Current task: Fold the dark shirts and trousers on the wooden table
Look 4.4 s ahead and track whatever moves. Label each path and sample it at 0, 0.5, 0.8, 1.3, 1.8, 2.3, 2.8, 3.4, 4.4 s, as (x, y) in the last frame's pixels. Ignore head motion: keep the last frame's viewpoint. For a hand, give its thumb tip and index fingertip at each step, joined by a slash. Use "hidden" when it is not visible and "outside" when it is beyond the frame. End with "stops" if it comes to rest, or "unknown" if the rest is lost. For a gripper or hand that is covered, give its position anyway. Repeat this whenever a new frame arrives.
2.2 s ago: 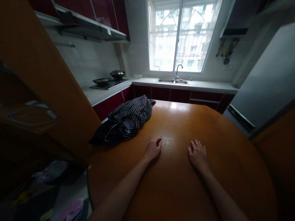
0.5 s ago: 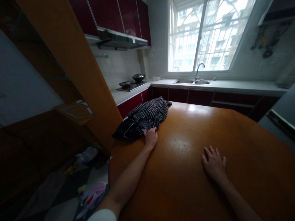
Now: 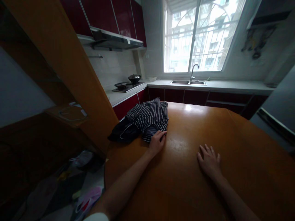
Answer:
black shirt with white stripes: (151, 117) (161, 134) (161, 134) (160, 130) (196, 140) (209, 147) (197, 164) (192, 165) (184, 168)
left hand: (164, 136)/(168, 132) (187, 166)/(193, 162) (166, 138)/(169, 134) (166, 140)/(169, 138) (177, 147)/(181, 145) (174, 147)/(179, 144) (150, 169)/(153, 157) (190, 139)/(190, 134) (181, 133)/(185, 128)
right hand: (199, 153)/(201, 146) (202, 151)/(201, 146) (199, 143)/(197, 140) (184, 132)/(183, 128) (261, 162)/(262, 158) (233, 183)/(229, 179) (225, 187)/(215, 181) (216, 138)/(214, 139) (186, 125)/(187, 126)

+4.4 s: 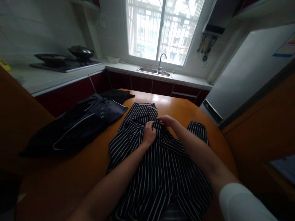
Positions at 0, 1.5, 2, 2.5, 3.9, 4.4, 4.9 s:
black shirt with white stripes: (157, 165) (159, 146) (158, 147) (158, 149) (158, 149) (160, 151) (161, 153)
right hand: (156, 118)/(158, 119) (170, 108)/(172, 108) unknown

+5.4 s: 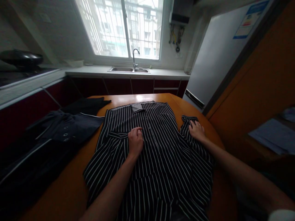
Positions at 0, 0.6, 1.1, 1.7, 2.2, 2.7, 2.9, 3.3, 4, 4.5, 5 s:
black shirt with white stripes: (153, 156) (155, 158) (155, 157) (154, 154) (157, 150) (157, 150) (158, 150) (155, 156) (155, 159) (158, 165) (161, 165)
left hand: (139, 131)/(143, 129) (140, 130)/(143, 130) (140, 131)/(143, 130) (137, 131)/(142, 130) (138, 131)/(143, 131) (139, 132)/(144, 132) (139, 132)/(144, 132) (144, 134)/(147, 131) (81, 158)/(81, 147) outside outside
right hand: (190, 126)/(191, 122) (201, 130)/(201, 124) (186, 135)/(187, 128) (138, 126)/(134, 120) (146, 108)/(147, 105) (149, 109)/(150, 106) (152, 111)/(150, 107) (165, 138)/(162, 132) (176, 135)/(174, 130) (173, 140)/(169, 137) (215, 203)/(206, 203)

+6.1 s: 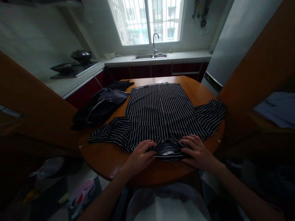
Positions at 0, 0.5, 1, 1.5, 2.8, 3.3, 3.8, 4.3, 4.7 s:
left hand: (153, 155)/(157, 155) (162, 156)/(167, 155) (149, 159)/(156, 155) (142, 156)/(147, 155) (144, 157)/(146, 160) (152, 120)/(154, 115) (143, 119)/(139, 114) (135, 134)/(139, 129) (115, 149)/(113, 154)
right hand: (183, 158)/(181, 154) (185, 151)/(179, 150) (190, 157)/(181, 155) (193, 166)/(182, 164) (188, 160)/(186, 154) (176, 129)/(173, 125) (178, 116)/(179, 110) stops

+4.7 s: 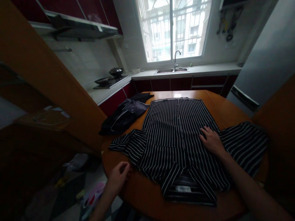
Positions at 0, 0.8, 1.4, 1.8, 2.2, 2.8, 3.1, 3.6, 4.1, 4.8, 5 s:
left hand: (131, 162)/(129, 166) (137, 164)/(136, 158) (150, 168)/(155, 158) (162, 196)/(174, 176) (155, 184)/(170, 176) (156, 200)/(169, 194) (172, 138)/(172, 131) (164, 123)/(159, 118) unknown
right hand: (201, 135)/(201, 129) (201, 135)/(201, 130) (201, 140)/(197, 135) (199, 183)/(192, 169) (205, 205)/(196, 181) (207, 199)/(199, 190) (186, 144)/(183, 135) (190, 126)/(194, 120) (179, 116)/(182, 112) (186, 109)/(190, 106) (186, 109)/(190, 106)

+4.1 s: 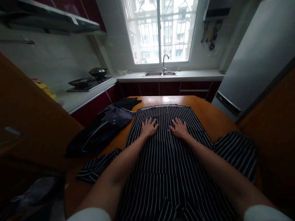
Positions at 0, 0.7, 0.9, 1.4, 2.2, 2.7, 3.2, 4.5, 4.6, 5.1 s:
right hand: (170, 126)/(173, 120) (177, 117)/(180, 113) (177, 118)/(180, 113) (157, 120)/(157, 115) (162, 113)/(162, 108) (164, 113)/(164, 109) (164, 112)/(164, 109) (177, 110)/(181, 107) (168, 114)/(170, 110) (188, 117)/(190, 113)

